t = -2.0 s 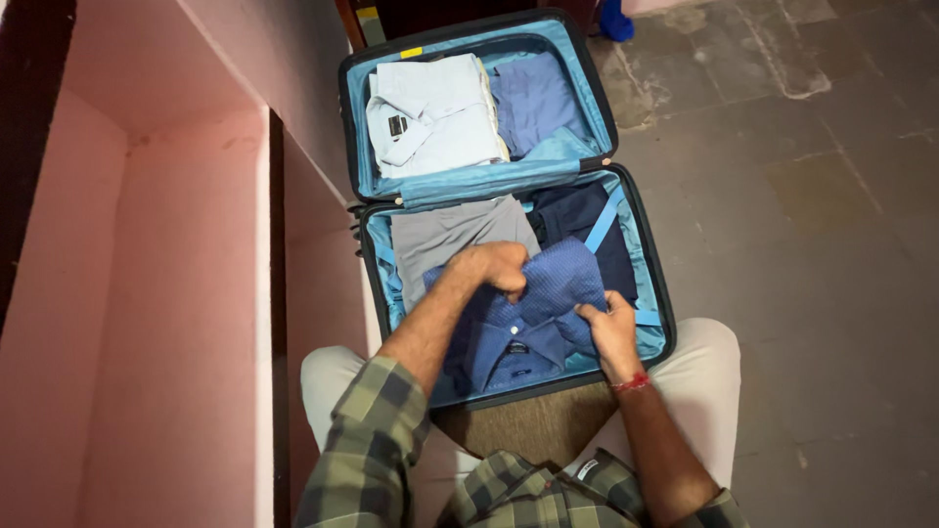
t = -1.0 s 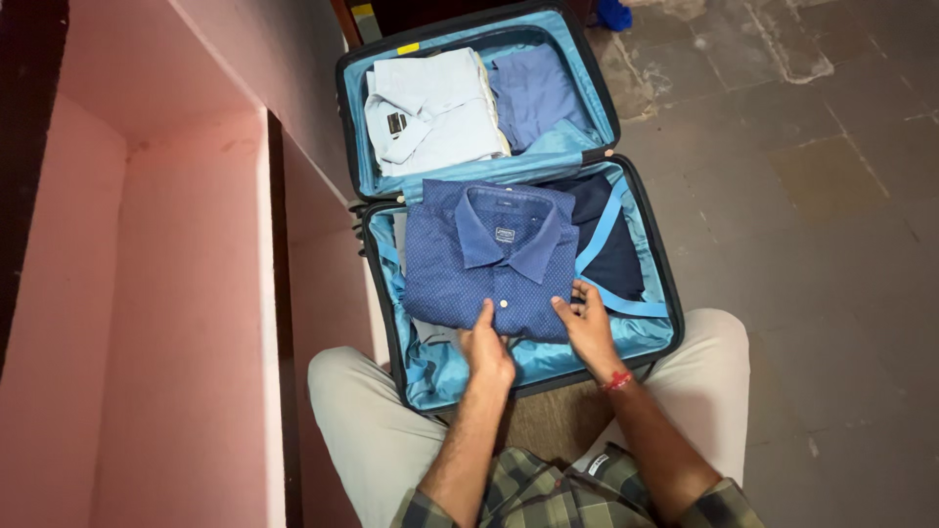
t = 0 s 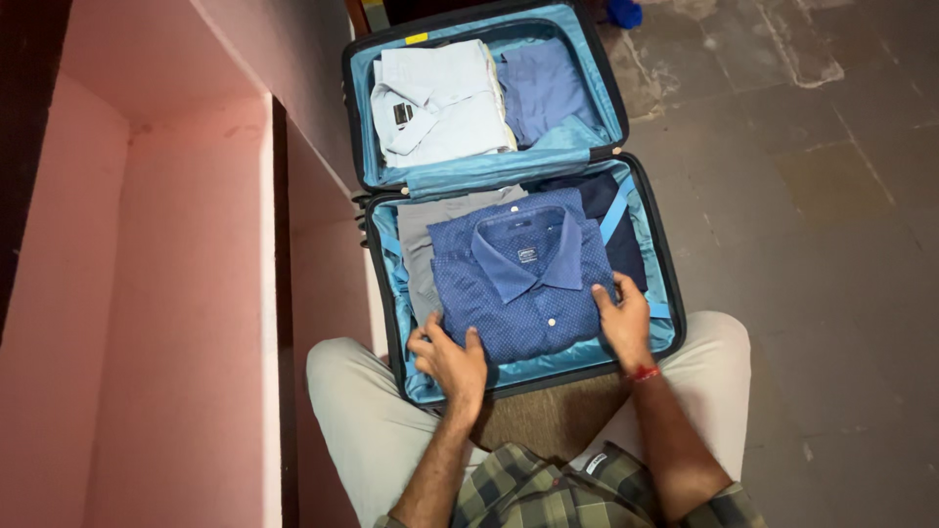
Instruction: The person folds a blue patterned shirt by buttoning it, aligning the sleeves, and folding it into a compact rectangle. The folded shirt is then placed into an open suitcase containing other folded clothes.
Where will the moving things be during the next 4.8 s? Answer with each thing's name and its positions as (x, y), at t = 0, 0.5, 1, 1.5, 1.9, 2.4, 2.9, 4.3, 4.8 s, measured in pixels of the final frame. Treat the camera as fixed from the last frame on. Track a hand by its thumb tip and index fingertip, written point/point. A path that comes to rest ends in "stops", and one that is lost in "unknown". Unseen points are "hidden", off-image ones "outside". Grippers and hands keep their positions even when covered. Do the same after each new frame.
blue patterned shirt: (524, 279) (523, 277) (529, 271) (528, 271) (525, 261) (522, 262) (528, 259) (510, 259) (505, 264)
left hand: (472, 331)/(437, 314) (462, 272)/(457, 266) (439, 238)/(450, 249) (452, 242)/(445, 246) (439, 228)/(445, 243) (460, 232)/(429, 225) (439, 222)/(434, 220) (456, 251)/(429, 237) (436, 227)/(419, 232)
right hand: (595, 284)/(604, 270) (580, 233)/(585, 222) (567, 206)/(569, 191) (569, 212)/(586, 204) (561, 197)/(588, 197) (577, 217)/(590, 198) (573, 192)/(568, 184) (539, 265)/(565, 230) (536, 267)/(562, 232)

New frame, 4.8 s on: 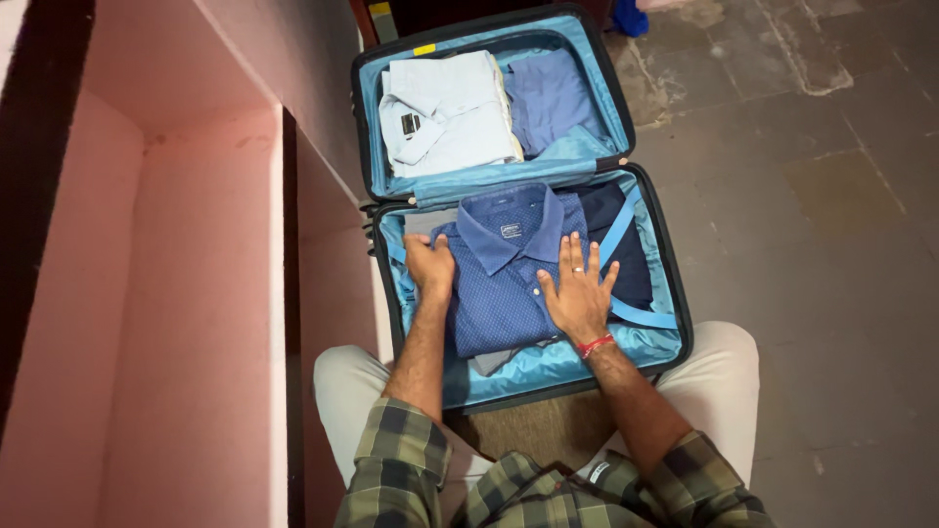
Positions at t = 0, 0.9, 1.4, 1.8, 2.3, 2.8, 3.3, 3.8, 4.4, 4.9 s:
blue patterned shirt: (511, 270) (519, 266) (518, 266) (526, 269) (527, 276) (543, 295) (546, 300) (508, 200) (452, 109) (457, 125)
left hand: (442, 233)/(425, 237) (501, 268)/(459, 234) (468, 291)/(444, 294) (485, 300)/(458, 297) (484, 300)/(450, 302) (504, 311)/(507, 314) (489, 297)/(509, 303) (495, 247)/(488, 235) (469, 151)/(491, 168) (449, 131)/(413, 110)
right hand: (540, 273)/(567, 239) (540, 250)/(567, 211) (576, 267)/(602, 254) (578, 267)/(577, 260) (574, 280)/(574, 254) (592, 293)/(587, 269) (596, 290)/(591, 260) (551, 150)/(539, 124) (463, 103)/(466, 78) (466, 136)/(474, 112)

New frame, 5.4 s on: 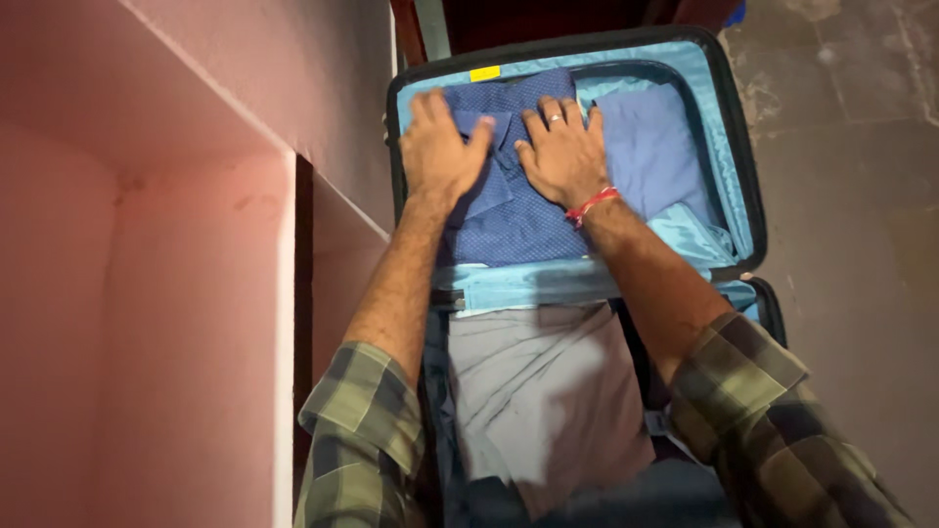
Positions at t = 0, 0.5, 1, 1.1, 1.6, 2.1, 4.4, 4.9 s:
blue patterned shirt: (506, 169) (503, 155) (502, 149) (501, 151) (498, 150) (498, 155) (528, 210) (528, 210)
left hand: (487, 122)/(438, 94) (503, 138)/(459, 103) (502, 140)/(458, 99) (500, 144)/(456, 102) (534, 232)/(499, 156) (538, 236)/(501, 156) unknown
right hand: (517, 148)/(524, 113) (499, 139)/(510, 97) (498, 141)/(509, 93) (497, 143)/(508, 94) (501, 143)/(510, 102) (500, 139)/(512, 102) outside outside

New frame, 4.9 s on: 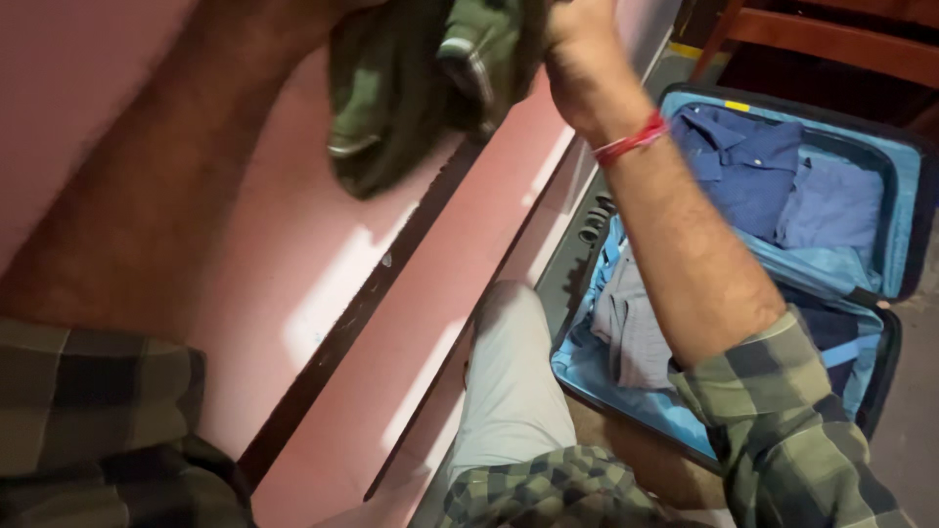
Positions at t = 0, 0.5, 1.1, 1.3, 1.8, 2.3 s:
olive green garment: (425, 73) (900, 162) (782, 382) (766, 391) (716, 387) (741, 375)
right hand: (533, 0)/outside outside (783, 460)/(806, 443) (698, 444)/(710, 418) (746, 426)/(771, 403) (810, 461)/(825, 416)

